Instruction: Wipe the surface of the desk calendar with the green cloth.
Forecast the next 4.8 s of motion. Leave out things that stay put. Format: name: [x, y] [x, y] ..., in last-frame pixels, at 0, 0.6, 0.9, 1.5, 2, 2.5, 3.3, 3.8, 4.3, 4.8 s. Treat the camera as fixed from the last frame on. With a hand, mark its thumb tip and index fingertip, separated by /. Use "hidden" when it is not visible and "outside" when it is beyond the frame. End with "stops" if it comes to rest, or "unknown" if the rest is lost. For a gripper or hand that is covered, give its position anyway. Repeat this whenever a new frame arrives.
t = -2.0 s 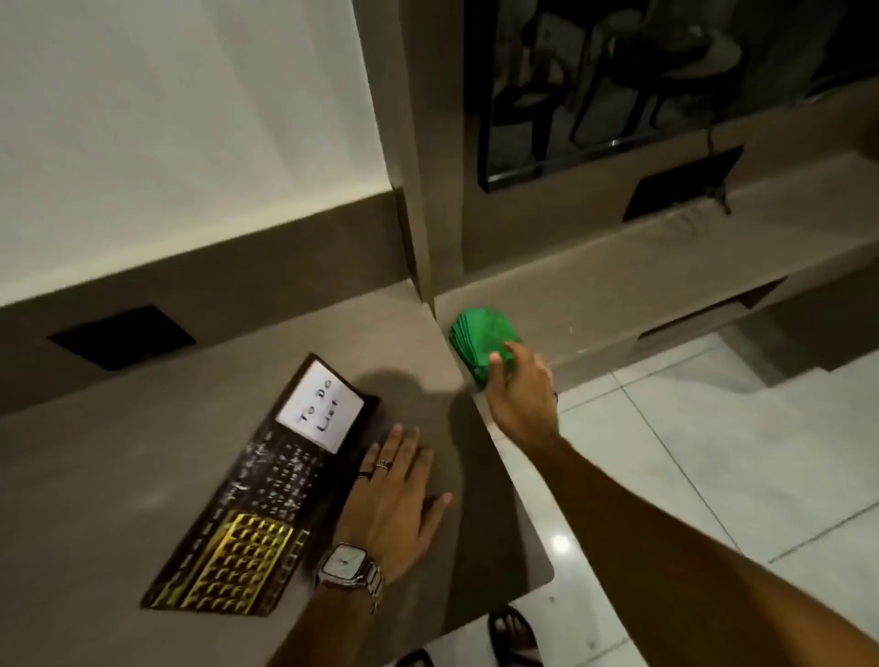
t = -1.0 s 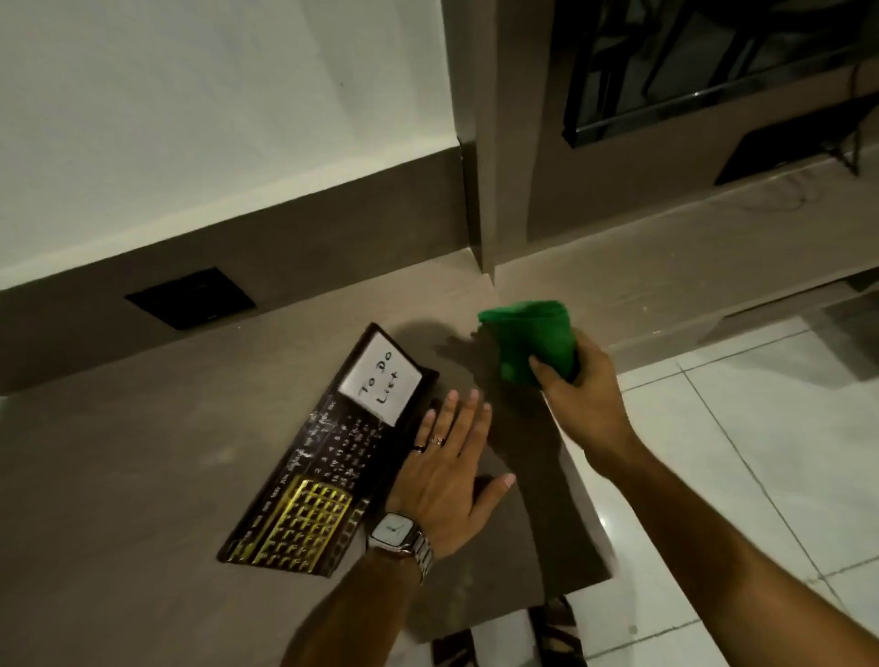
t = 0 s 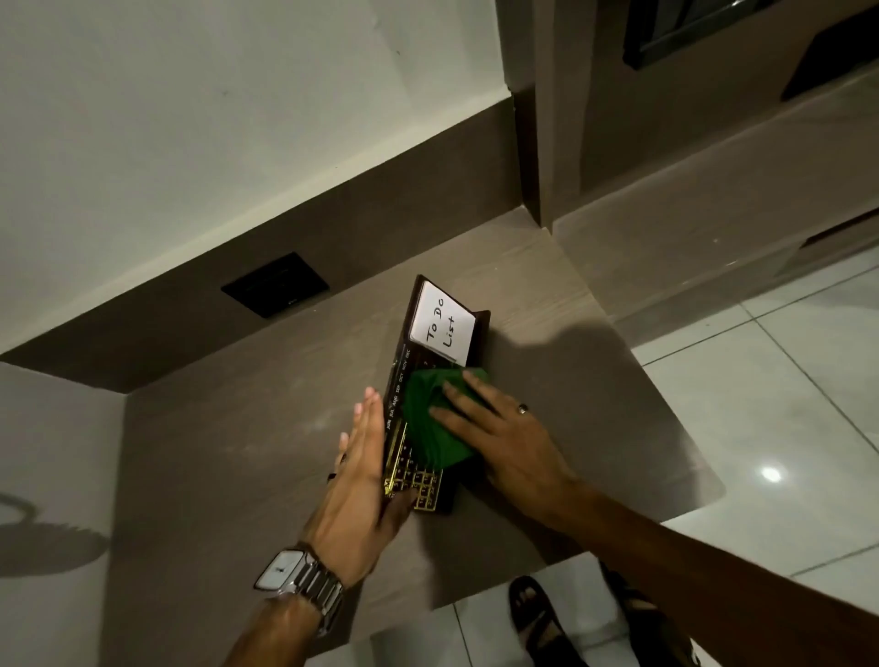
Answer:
green cloth: [438, 414] [437, 349] [446, 415] [494, 345] [483, 348] [469, 401] [457, 471] [486, 324] [462, 461] [434, 271]
right hand: [472, 453]/[434, 400] [470, 385]/[427, 341] [468, 460]/[430, 411] [507, 386]/[484, 347] [492, 398]/[470, 357] [471, 454]/[450, 427] [488, 522]/[454, 491] [506, 340]/[481, 315] [487, 501]/[453, 475] [442, 279]/[428, 266]

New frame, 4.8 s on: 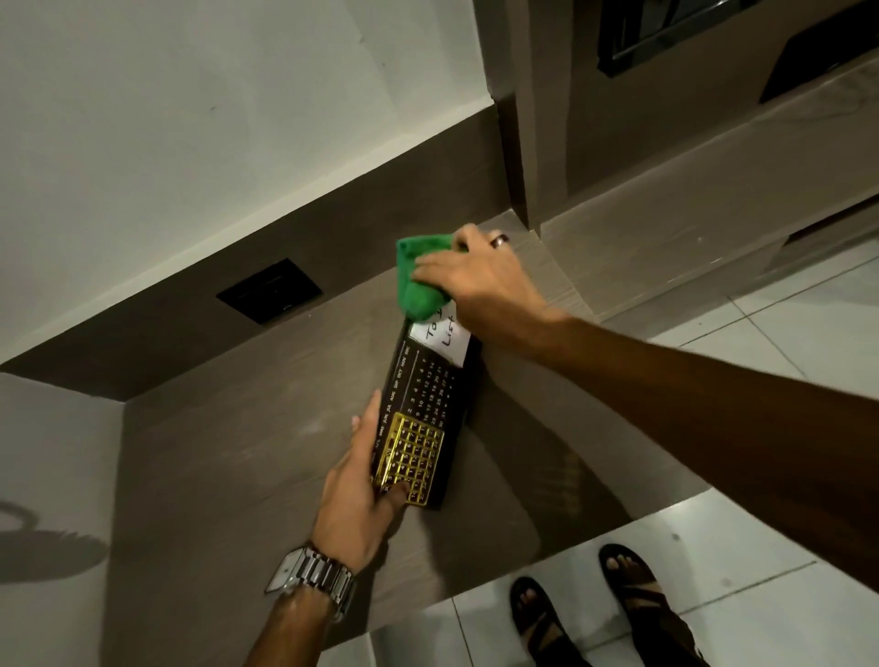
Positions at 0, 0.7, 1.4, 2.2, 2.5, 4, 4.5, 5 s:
green cloth: [423, 274] [359, 433] [412, 392] [408, 350] [448, 380] [478, 347] [475, 379] [464, 381]
brown and gold desk calendar with to-do note: [424, 393] [421, 375] [419, 398] [419, 406] [414, 395] stops
left hand: [405, 488]/[376, 388] [382, 491]/[384, 480] [394, 488]/[376, 435] [395, 488]/[371, 430] [395, 488]/[373, 434] stops
right hand: [430, 281]/[416, 268] [394, 469]/[358, 443] [449, 430]/[405, 380] [443, 396]/[421, 325] [472, 421]/[449, 359] [498, 362]/[479, 334] [493, 406]/[468, 377] [490, 405]/[467, 381]

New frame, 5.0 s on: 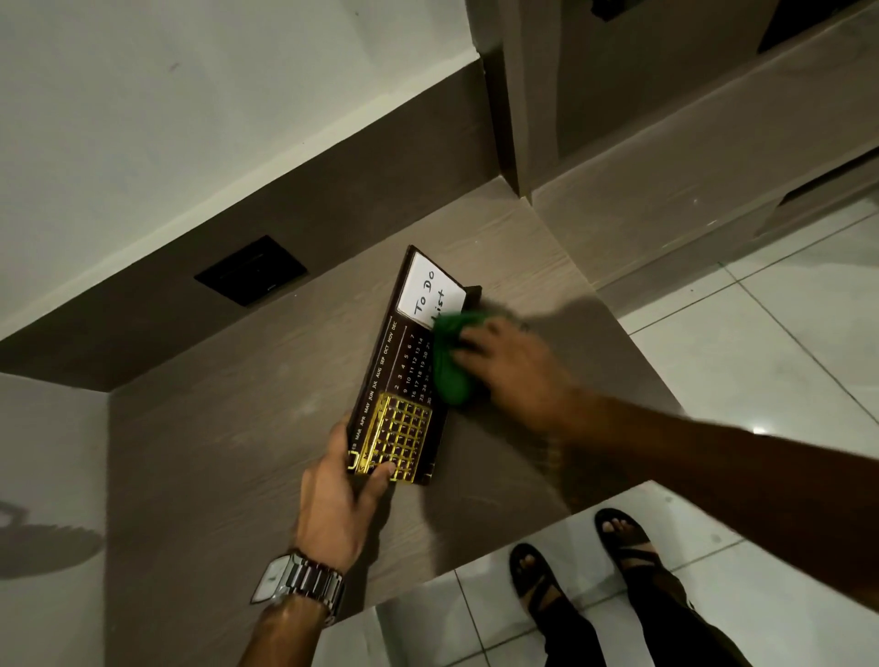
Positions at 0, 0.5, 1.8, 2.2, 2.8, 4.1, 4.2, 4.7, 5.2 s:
green cloth: [457, 355] [445, 374] [425, 519] [510, 261] [498, 283] [441, 347] [417, 426] [419, 427] [474, 295]
right hand: [485, 378]/[461, 355] [470, 412]/[444, 382] [454, 551]/[412, 515] [540, 280]/[529, 243] [517, 289]/[485, 270] [469, 374]/[457, 323] [442, 436]/[408, 408] [431, 438]/[386, 428] [499, 304]/[466, 260]

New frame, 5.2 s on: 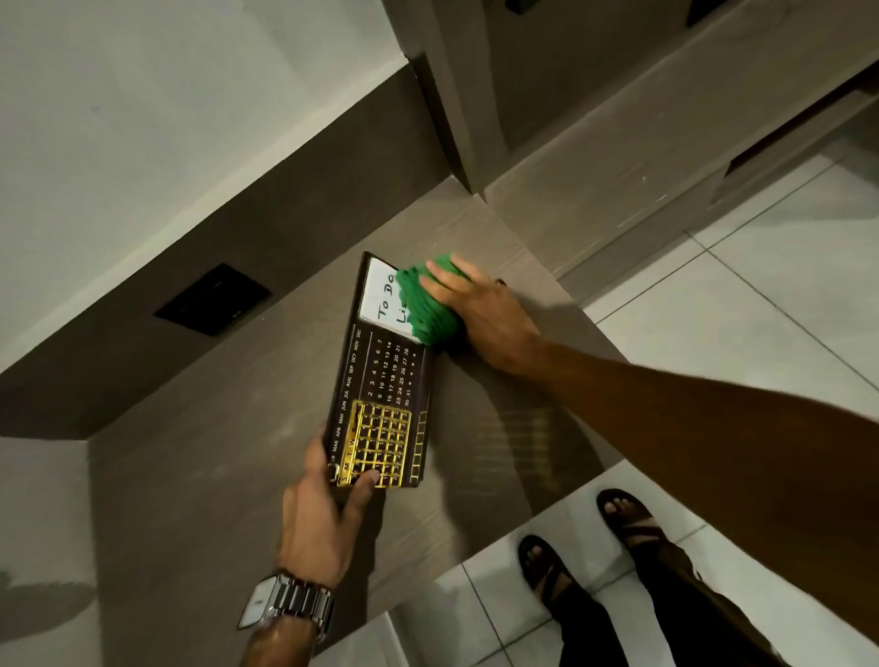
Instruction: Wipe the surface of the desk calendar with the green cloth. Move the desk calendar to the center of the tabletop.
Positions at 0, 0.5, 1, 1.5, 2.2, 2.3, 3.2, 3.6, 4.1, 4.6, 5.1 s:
green cloth: [431, 298] [428, 360] [431, 335] [416, 453] [519, 278] [553, 242] [535, 222] stops
brown and gold desk calendar with to-do note: [385, 377] [385, 375] [383, 376] [383, 378] [381, 356] [381, 356] [381, 356] [381, 356] [359, 375] [317, 396] [287, 362]
left hand: [378, 470]/[341, 425] [380, 470]/[342, 423] [379, 471]/[341, 425] [378, 470]/[338, 419] [430, 373]/[353, 318] [495, 350]/[435, 292] [556, 356]/[510, 309] [517, 327]/[490, 293] [341, 408]/[335, 377] [255, 424]/[250, 423] [211, 379]/[203, 370]
right hand: [461, 304]/[421, 265] [451, 389]/[423, 353] [460, 369]/[426, 345] [436, 502]/[412, 490] [536, 298]/[533, 265] [562, 259]/[561, 228] [557, 255]/[523, 217] [483, 272]/[454, 249] [402, 293]/[355, 258] [382, 268]/[382, 267] [364, 255]/[365, 251]

